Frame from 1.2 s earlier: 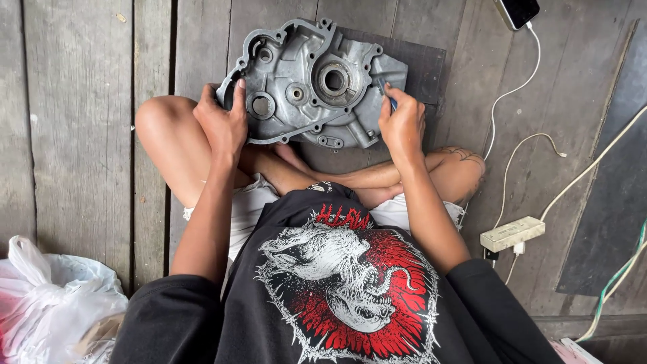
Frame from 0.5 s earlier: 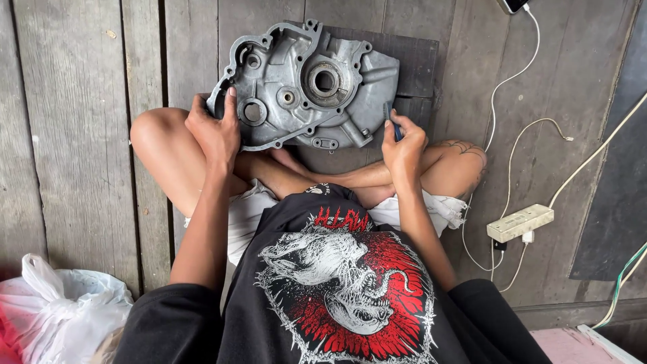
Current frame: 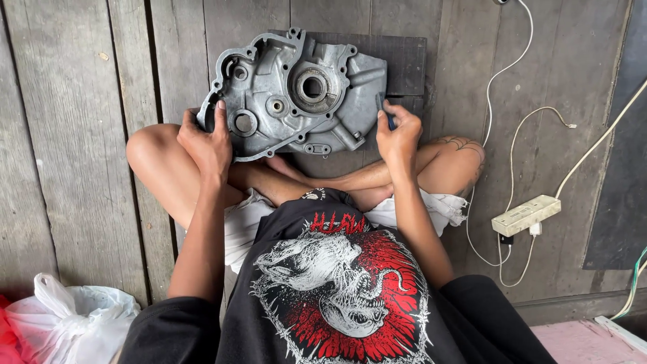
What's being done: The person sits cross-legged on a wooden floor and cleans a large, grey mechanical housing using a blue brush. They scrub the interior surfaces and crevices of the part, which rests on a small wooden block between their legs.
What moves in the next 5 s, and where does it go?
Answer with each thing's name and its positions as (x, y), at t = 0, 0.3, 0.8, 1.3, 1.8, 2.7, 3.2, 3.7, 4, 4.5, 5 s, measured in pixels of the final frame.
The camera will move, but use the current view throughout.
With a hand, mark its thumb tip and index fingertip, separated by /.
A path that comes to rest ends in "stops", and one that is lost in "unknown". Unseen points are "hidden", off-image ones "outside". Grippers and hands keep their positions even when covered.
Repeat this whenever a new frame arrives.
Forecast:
blue brush: (387, 114) (389, 115) (383, 110) (373, 119) (371, 122) (378, 91) (377, 89) (377, 88) (373, 118) (371, 124) (374, 125)
right hand: (383, 111)/(384, 103) (381, 110)/(382, 103) (378, 108)/(377, 102) (369, 119)/(367, 112) (369, 121)/(367, 113) (375, 98)/(373, 87) (375, 96)/(372, 87) (375, 94)/(374, 85) (371, 119)/(369, 109) (369, 123)/(367, 114) (370, 125)/(368, 116)

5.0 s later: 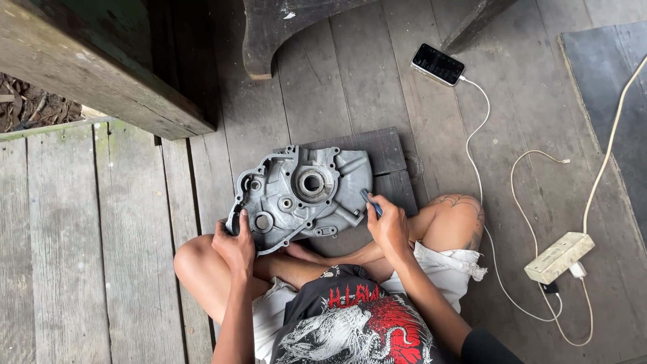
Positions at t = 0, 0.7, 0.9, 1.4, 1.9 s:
blue brush: (373, 204) (364, 189) (363, 184) (365, 176) (366, 169)
right hand: (369, 205)/(367, 198) (361, 191)/(358, 184) (360, 187)/(357, 181) (361, 180)/(359, 172) (362, 174)/(360, 166)

